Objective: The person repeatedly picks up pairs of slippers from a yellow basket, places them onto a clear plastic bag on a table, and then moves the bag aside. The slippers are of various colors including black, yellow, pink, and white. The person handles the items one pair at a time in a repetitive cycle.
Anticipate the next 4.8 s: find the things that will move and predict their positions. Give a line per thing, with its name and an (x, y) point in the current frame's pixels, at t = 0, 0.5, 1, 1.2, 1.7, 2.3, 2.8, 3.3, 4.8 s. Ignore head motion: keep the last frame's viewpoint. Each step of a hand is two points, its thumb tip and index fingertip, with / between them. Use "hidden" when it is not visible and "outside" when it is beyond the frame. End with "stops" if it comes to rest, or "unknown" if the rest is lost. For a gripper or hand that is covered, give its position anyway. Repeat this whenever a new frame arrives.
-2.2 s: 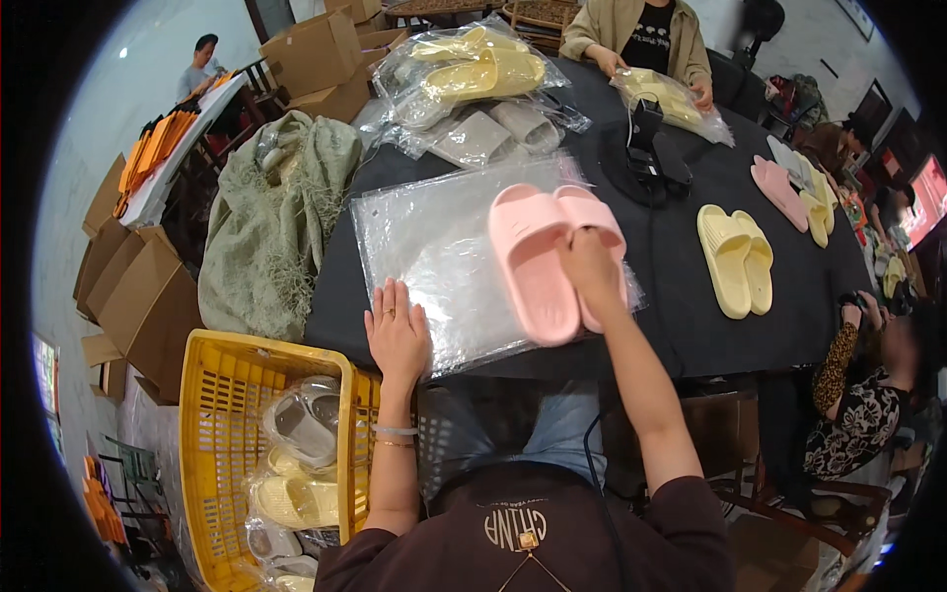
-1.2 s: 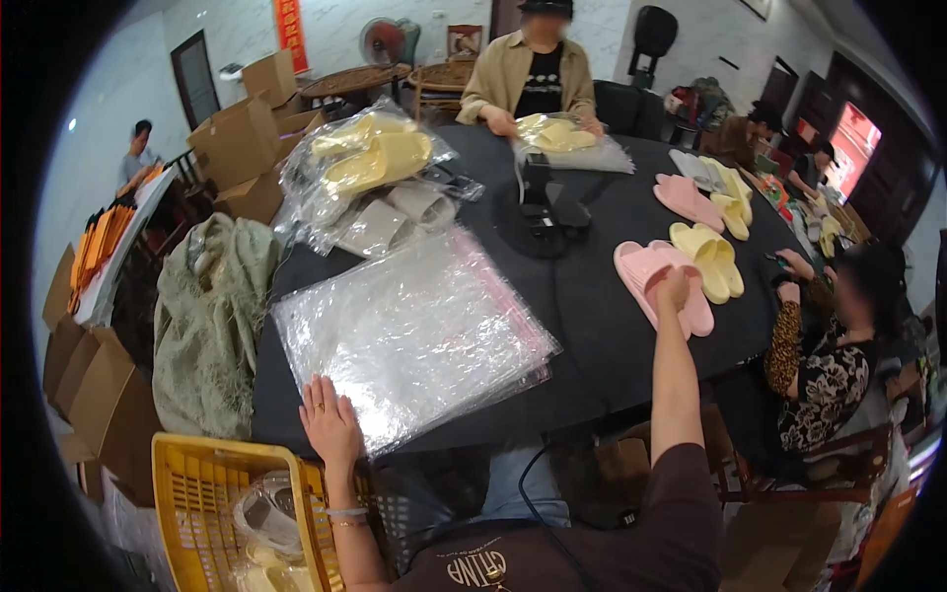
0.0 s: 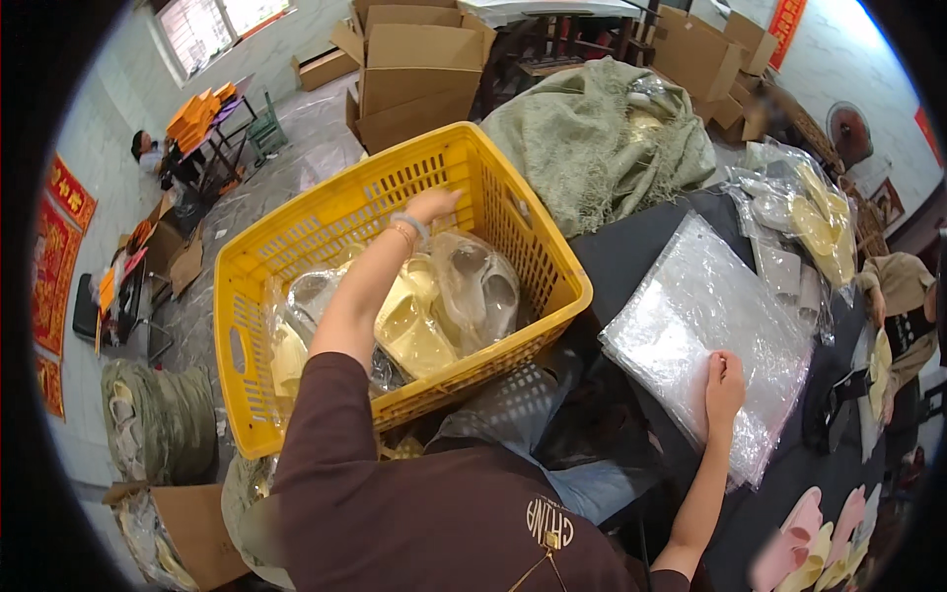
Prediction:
pair of light gray slippers: (476, 289) (479, 271) (609, 129) (783, 200) (735, 323) (719, 338) (730, 345) (719, 343) (766, 292)
clear plastic bag: (473, 286) (476, 271) (599, 147) (757, 226) (728, 337) (719, 354) (729, 358) (723, 353) (707, 352)
left hand: (468, 196)/(449, 207) (452, 204)/(441, 209) (535, 7)/(524, 12) (666, 10)/(663, 22) (678, 314)/(665, 290) (630, 311)/(632, 289) (647, 297)/(657, 283) (651, 320)/(657, 296) (690, 262)/(700, 237)
right hand: (719, 360)/(719, 358) (719, 363)/(718, 361) (718, 361)/(717, 359) (752, 361)/(745, 350) (818, 409)/(805, 379) (783, 400)/(796, 393) (804, 402)/(805, 397) (760, 404)/(773, 386) (798, 293)/(786, 295)

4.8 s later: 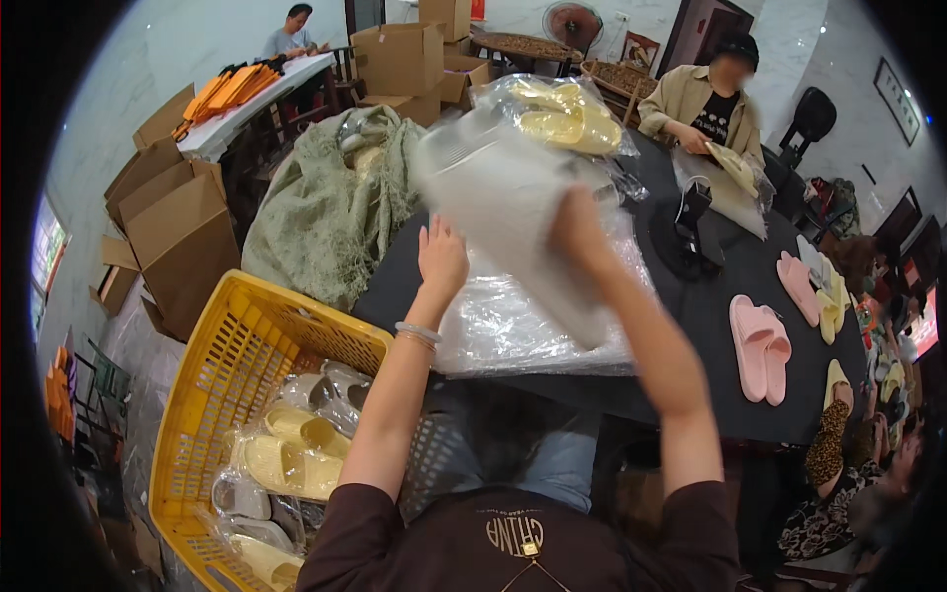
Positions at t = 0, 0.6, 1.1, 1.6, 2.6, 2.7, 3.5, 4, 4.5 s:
pair of light gray slippers: (521, 222) (516, 277) (608, 282) (531, 315) (732, 377) (732, 373) (761, 355) stops
left hand: (462, 245)/(455, 219) (471, 262)/(460, 239) (469, 257)/(458, 236) (469, 259)/(456, 236) (471, 256)/(461, 235) (469, 256)/(459, 235) (473, 257)/(460, 236) (475, 257)/(462, 236) (398, 287)/(396, 277)
right hand: (558, 195)/(552, 204) (516, 259)/(524, 256) (614, 266)/(621, 265) (539, 303)/(541, 291) (746, 357)/(747, 348) (748, 355)/(749, 347) (778, 312)/(790, 301) (554, 257)/(554, 253) (555, 260)/(550, 260)

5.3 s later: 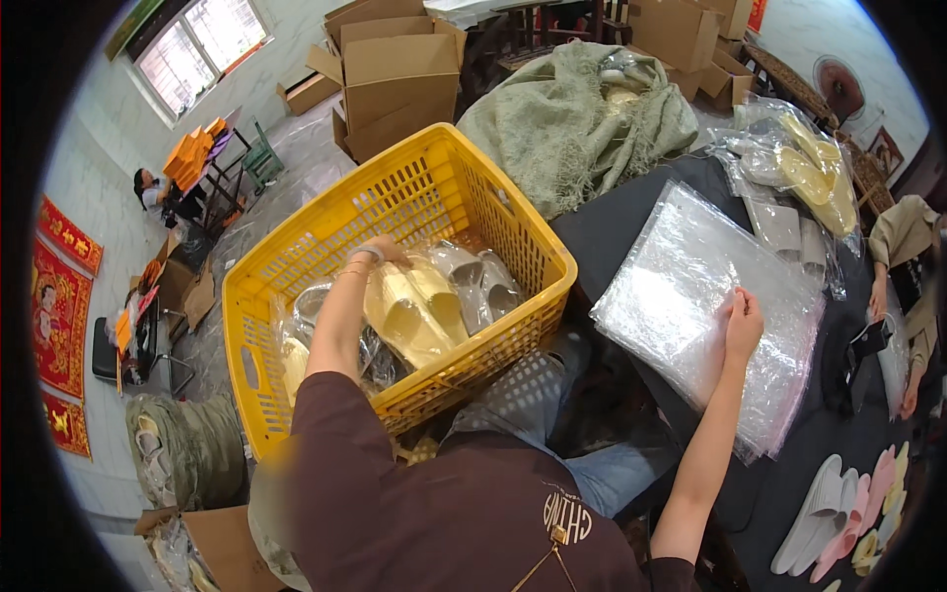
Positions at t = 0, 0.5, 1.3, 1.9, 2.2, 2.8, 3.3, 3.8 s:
pair of yellow slippers: (413, 308) (393, 195) (795, 261) (744, 310) (740, 311) (730, 309) (770, 334) (909, 364)
clear plastic bag: (413, 308) (393, 192) (792, 259) (734, 315) (733, 315) (729, 308) (726, 314) (733, 318)
left hand: (407, 262)/(394, 257) (387, 131)/(368, 129) (687, 129)/(678, 137) (659, 249)/(651, 231) (660, 252)/(655, 234) (661, 252)/(660, 241) (661, 252)/(662, 237) (664, 260)/(667, 238)
right hand: (741, 295)/(737, 291) (739, 294)/(736, 291) (823, 343)/(822, 308) (811, 345)/(807, 339) (771, 357)/(776, 348) (736, 320)/(741, 293) (768, 335)/(771, 319) (927, 356)/(921, 336)

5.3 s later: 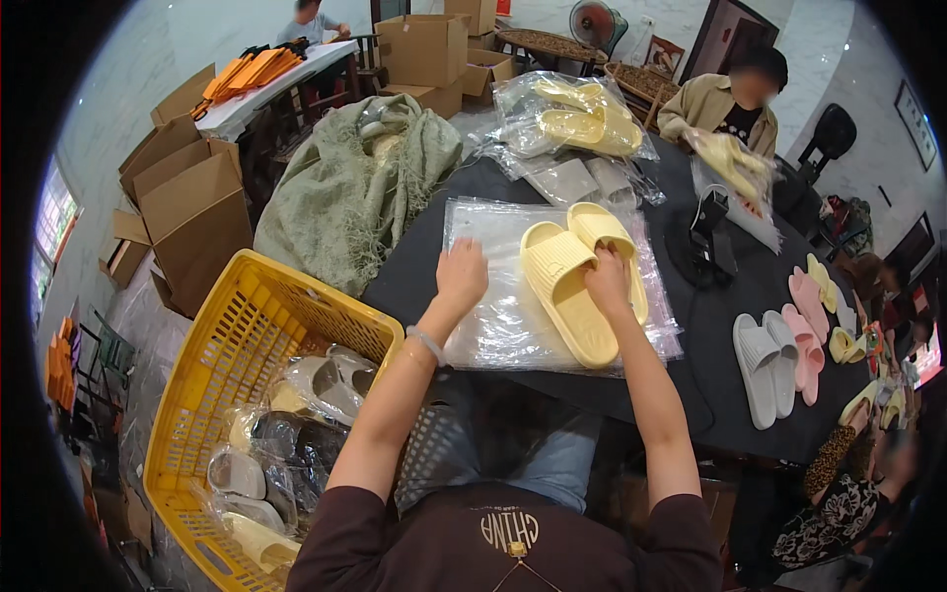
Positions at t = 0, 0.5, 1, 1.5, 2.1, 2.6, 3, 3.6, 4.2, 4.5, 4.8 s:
pair of yellow slippers: (583, 281) (492, 291) (613, 285) (611, 286) (612, 287) (613, 285) (674, 279) (730, 362) (735, 336) (748, 347) (748, 347)
right hand: (586, 264)/(593, 249) (505, 275)/(499, 257) (614, 269)/(629, 257) (614, 266)/(627, 256) (613, 265)/(627, 256) (613, 263)/(625, 257) (684, 251)/(683, 246) (742, 354)/(746, 352) (754, 323)/(761, 308) (639, 223)/(638, 209) (542, 254)/(541, 246)

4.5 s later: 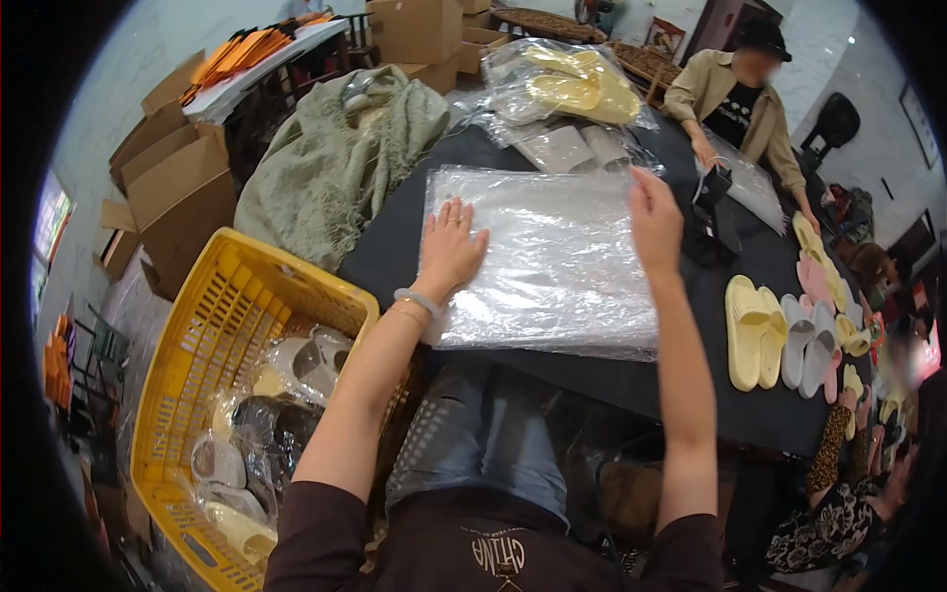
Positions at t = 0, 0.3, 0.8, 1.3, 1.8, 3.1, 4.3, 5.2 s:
pair of off-white slippers: (311, 360) (311, 360) (311, 360) (311, 360) (316, 362) (438, 138) (522, 247) (627, 230)
clear plastic bag: (308, 360) (308, 360) (308, 360) (308, 360) (314, 360) (438, 138) (533, 255) (533, 237)
right hand: (639, 191)/(638, 176) (533, 226)/(532, 218) (544, 228)/(539, 222) (542, 232)/(537, 225) (542, 232)/(536, 226) (593, 193)/(569, 192) (603, 239)/(595, 226) (650, 238)/(641, 216)

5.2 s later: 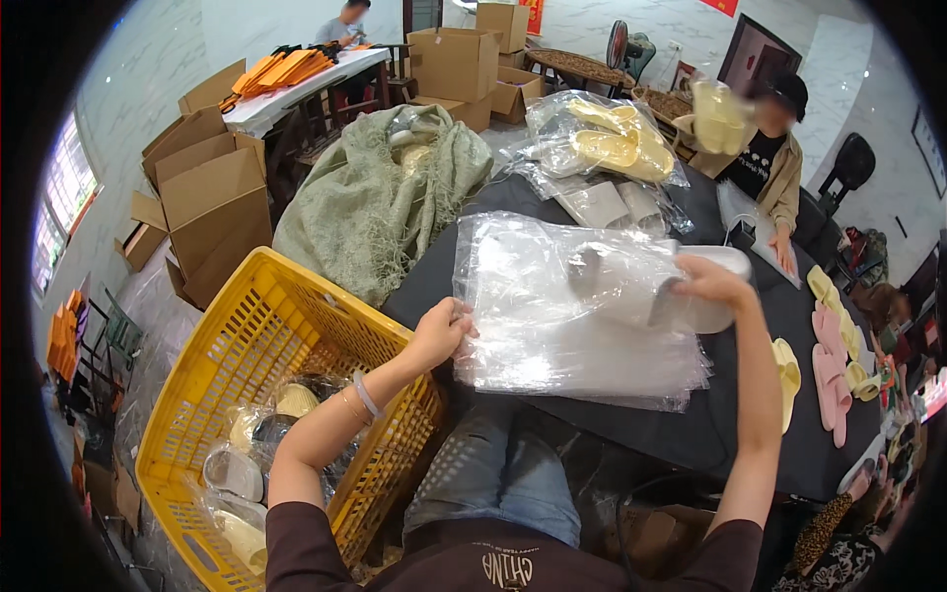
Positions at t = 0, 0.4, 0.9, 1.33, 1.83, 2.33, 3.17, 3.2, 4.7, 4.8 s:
pair of off-white slippers: (660, 286) (789, 229) (565, 265) (569, 294) stops
clear plastic bag: (574, 289) (591, 309) stops
left hand: (472, 319)/(471, 310) (485, 313)/(472, 268) (529, 301)/(515, 270) (519, 311)/(508, 273) stops
right hand: (681, 295)/(674, 272) (809, 244)/(802, 234) (571, 249)/(583, 250) (635, 234)/(647, 252) (654, 261)/(651, 244) (631, 251)/(629, 237) (669, 235)/(667, 230) (670, 234)/(669, 231) (675, 331)/(680, 331) (673, 336)/(680, 333)

